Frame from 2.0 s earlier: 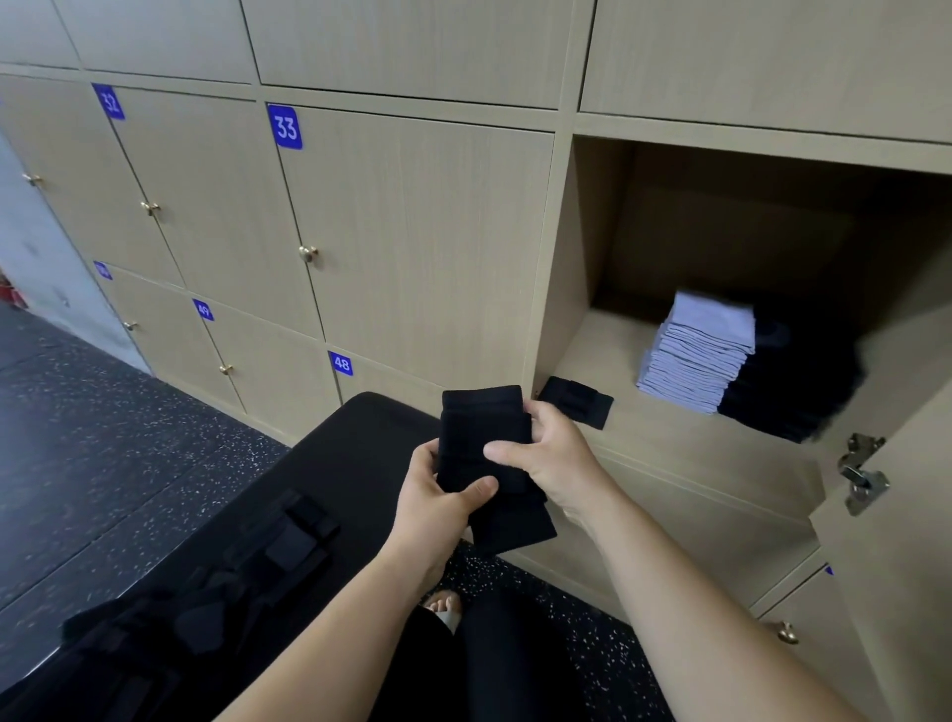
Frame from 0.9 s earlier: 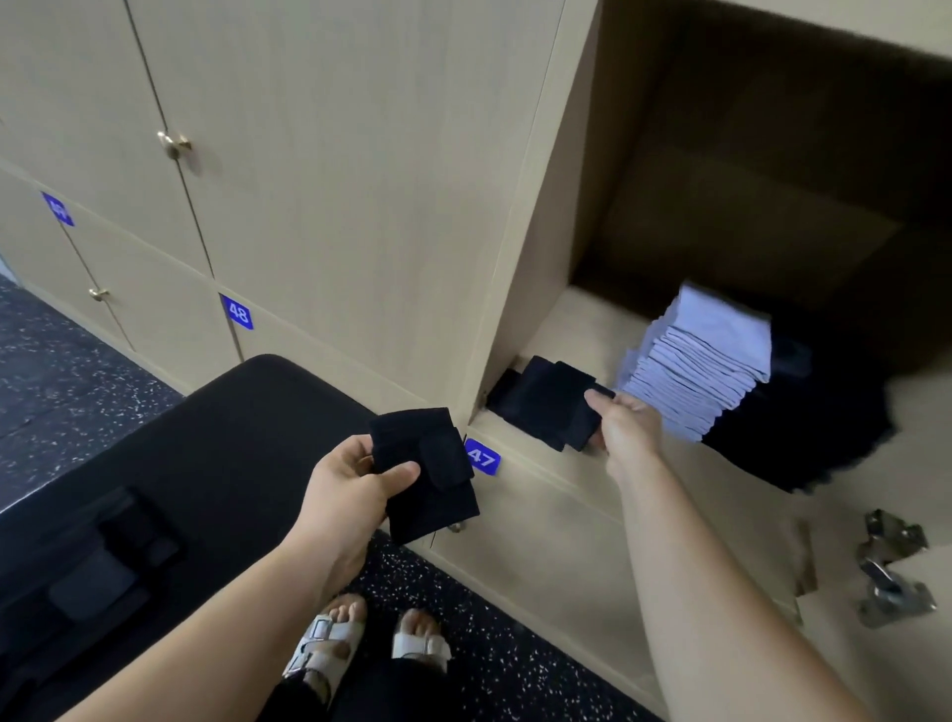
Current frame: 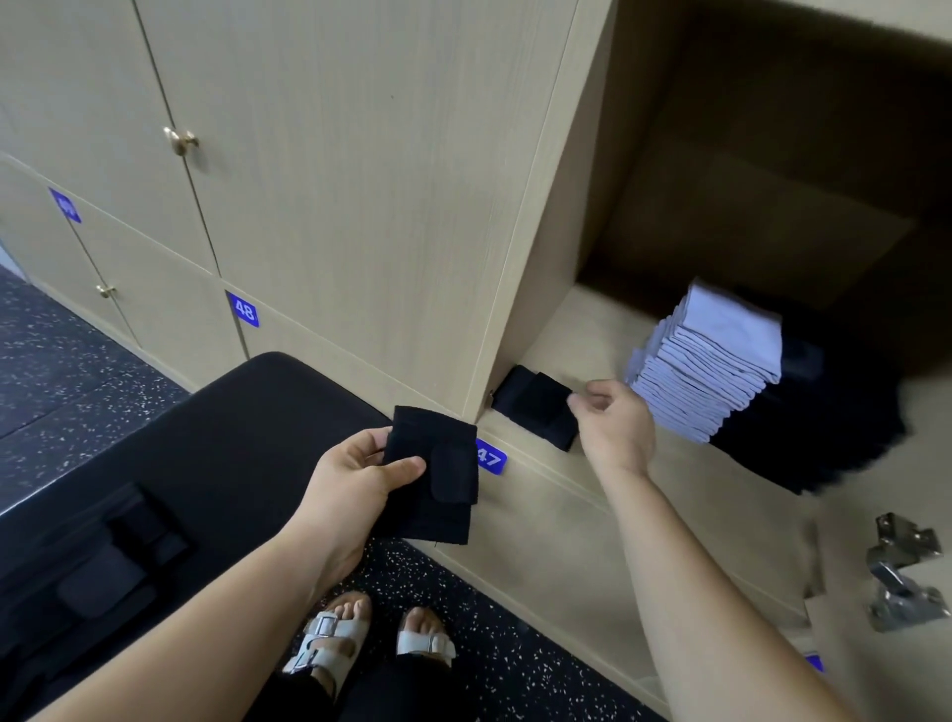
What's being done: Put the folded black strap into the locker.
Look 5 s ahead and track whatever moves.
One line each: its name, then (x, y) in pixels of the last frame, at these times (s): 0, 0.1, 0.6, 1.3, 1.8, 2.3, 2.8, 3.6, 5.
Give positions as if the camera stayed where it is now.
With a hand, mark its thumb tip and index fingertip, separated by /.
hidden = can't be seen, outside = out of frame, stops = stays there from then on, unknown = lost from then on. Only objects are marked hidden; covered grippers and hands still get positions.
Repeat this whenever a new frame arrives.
folded black strap: (433, 473) (439, 485) (493, 513) (574, 409) (548, 395) stops
left hand: (420, 470)/(422, 442) (425, 478)/(430, 449) (455, 548)/(445, 551) (517, 433)/(512, 394) (489, 441)/(482, 404) (481, 439)/(474, 403) (441, 460)/(428, 419) outside outside
right hand: (574, 396)/(583, 386) (542, 402)/(549, 389) (543, 508)/(546, 519) (609, 431)/(617, 460) (574, 397)/(576, 397) (565, 404)/(574, 422) (547, 445)/(568, 419) outside outside

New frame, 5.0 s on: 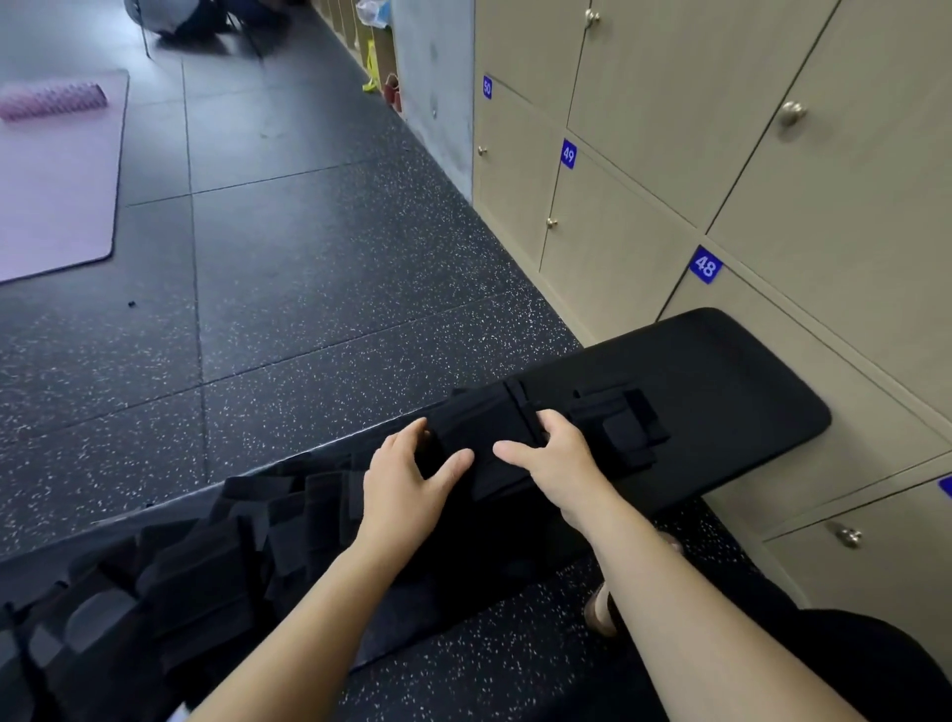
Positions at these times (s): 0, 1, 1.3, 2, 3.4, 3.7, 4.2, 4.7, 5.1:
folded black strap: (483, 432) (924, 536) outside outside outside stops
left hand: (467, 447)/(423, 413) outside/(934, 476) outside outside outside outside outside outside outside
right hand: (492, 447)/(508, 425) (946, 468)/outside outside outside outside outside outside outside outside

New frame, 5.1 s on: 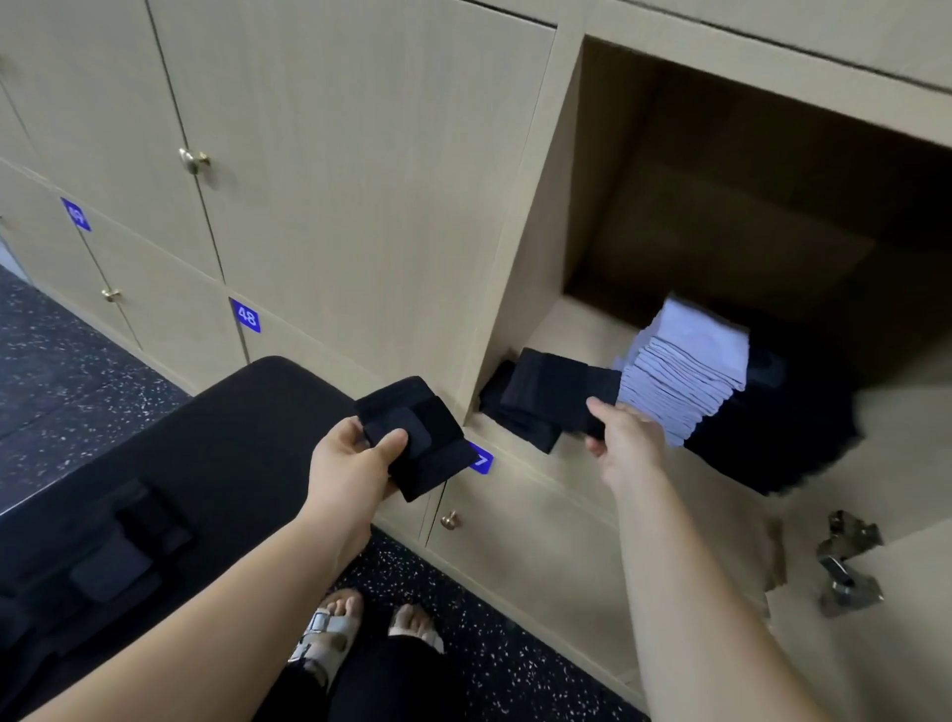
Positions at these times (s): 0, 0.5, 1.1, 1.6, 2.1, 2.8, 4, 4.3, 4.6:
folded black strap: (562, 392) (538, 389) (528, 395) (540, 411) (540, 411) hidden hidden hidden hidden
folded black strap: (416, 435) (426, 445) (425, 443) (436, 515) (516, 486) (551, 373) (531, 393) stops
left hand: (398, 433)/(397, 419) (407, 444)/(405, 424) (410, 435)/(407, 416) (424, 498)/(419, 471) (450, 482)/(450, 447) (487, 424)/(484, 389) (207, 592)/(204, 528) outside outside
right hand: (586, 404)/(598, 406) (556, 394)/(567, 401) (559, 388)/(574, 378) (467, 483)/(471, 462) (549, 489)/(546, 505) (577, 379)/(580, 385) (299, 476)/(321, 453) outside outside

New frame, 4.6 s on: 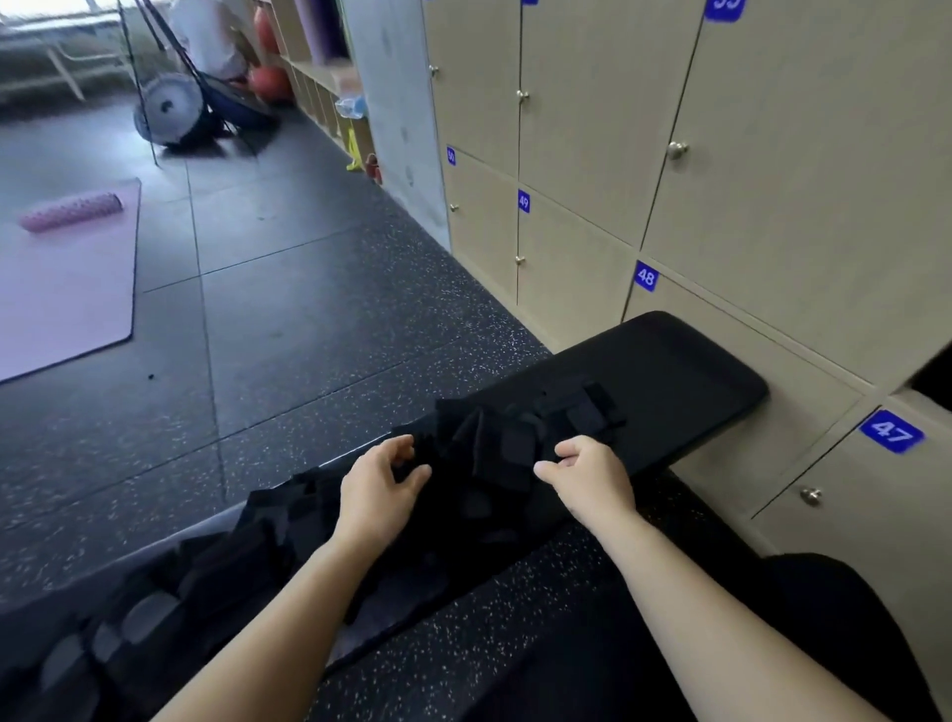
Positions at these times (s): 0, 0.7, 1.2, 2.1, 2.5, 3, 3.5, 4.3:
folded black strap: hidden hidden hidden (519, 425) (514, 431) (577, 385) (909, 409) outside
folded black strap: hidden (502, 426) (511, 423) (477, 427) (470, 427) (507, 395) (765, 408) (939, 410)
folded black strap: hidden hidden (486, 398) (436, 398) (430, 399) (459, 365) (699, 359) (895, 375)
left hand: (428, 472)/(410, 440) (505, 442)/(448, 404) (503, 435)/(479, 415) (467, 436)/(458, 424) (463, 436)/(454, 425) (499, 403)/(489, 393) (759, 407)/(733, 392) outside/(939, 414)
right hand: (539, 462)/(555, 446) (511, 458)/(547, 441) (515, 451)/(536, 448) (522, 432)/(531, 421) (515, 443)/(535, 433) (591, 371)/(598, 390) (935, 389)/(934, 400) outside

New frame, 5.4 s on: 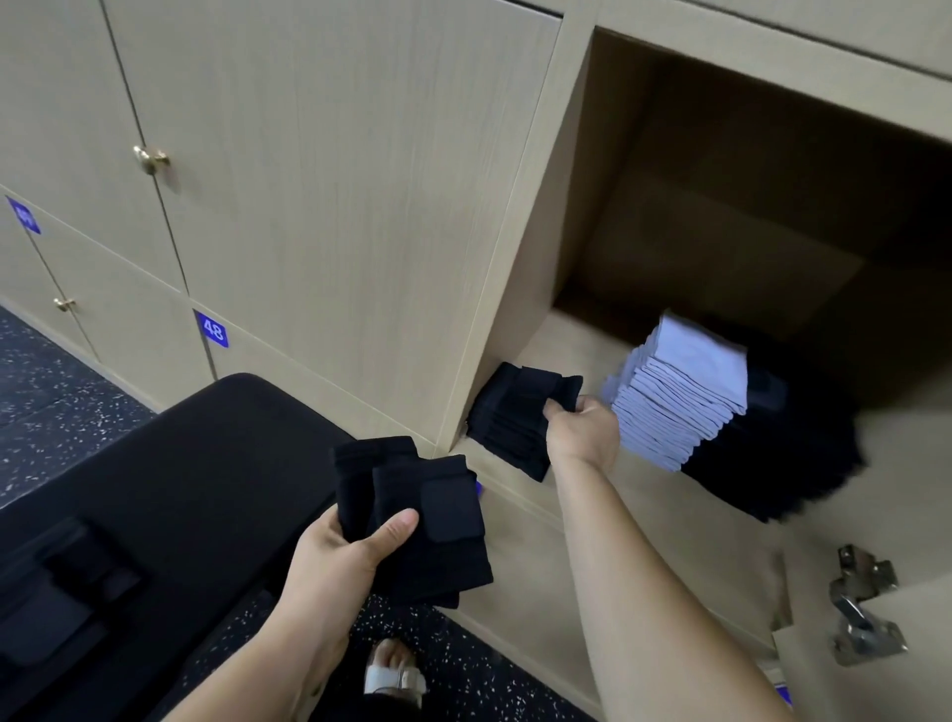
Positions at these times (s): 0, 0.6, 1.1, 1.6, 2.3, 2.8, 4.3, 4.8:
folded black strap: (535, 402) (525, 429) (525, 429) (525, 429) (525, 429) hidden hidden hidden
folded black strap: (433, 515) (415, 545) (404, 677) (510, 612) (598, 432) (542, 383) (552, 480) (552, 480)
folded black strap: hidden hidden hidden (401, 578) (415, 555) (430, 522) (473, 655) (610, 457)
folded black strap: (366, 469) (339, 474) (300, 559) (327, 529) (340, 491) (369, 464) (373, 523) (400, 515)
left hand: (419, 519)/(410, 502) (405, 534)/(397, 503) (332, 599)/(377, 586) (395, 594)/(393, 566) (391, 542)/(389, 521) (404, 518)/(410, 497) (420, 584)/(411, 544) (406, 517)/(411, 508)
right hand: (553, 399)/(559, 414) (537, 424)/(552, 403) (420, 574)/(433, 547) (565, 526)/(588, 531) (622, 441)/(632, 452) (556, 389)/(572, 402) (508, 584)/(511, 597) (641, 463)/(647, 476)

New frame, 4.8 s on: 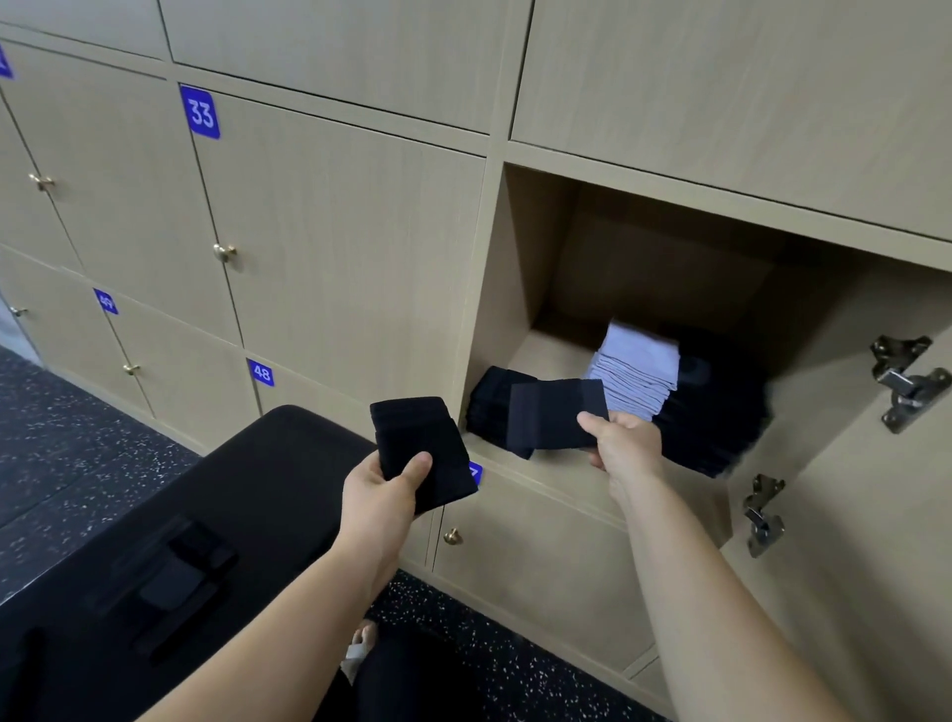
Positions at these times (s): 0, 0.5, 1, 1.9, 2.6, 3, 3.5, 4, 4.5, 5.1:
folded black strap: (558, 414) (525, 369) (513, 389) (512, 395) hidden hidden hidden hidden hidden hidden
folded black strap: (422, 451) (423, 446) (427, 450) (479, 474) (530, 393) (521, 380) (518, 394) stops
left hand: (426, 453)/(429, 446) (427, 439)/(431, 432) (430, 442)/(432, 433) (449, 463)/(452, 459) (487, 411)/(484, 374) (481, 427)/(475, 397) (475, 427)/(477, 404) (365, 509)/(368, 481) (125, 630)/(124, 598) (145, 616)/(110, 625)
right hand: (580, 416)/(584, 424) (541, 376)/(554, 383) (526, 387)/(545, 391) (515, 480)/(524, 491) (563, 389)/(569, 391) (545, 374)/(549, 376) (552, 380)/(557, 380) (432, 428)/(443, 406) (218, 576)/(255, 519) (175, 584)/(222, 525)

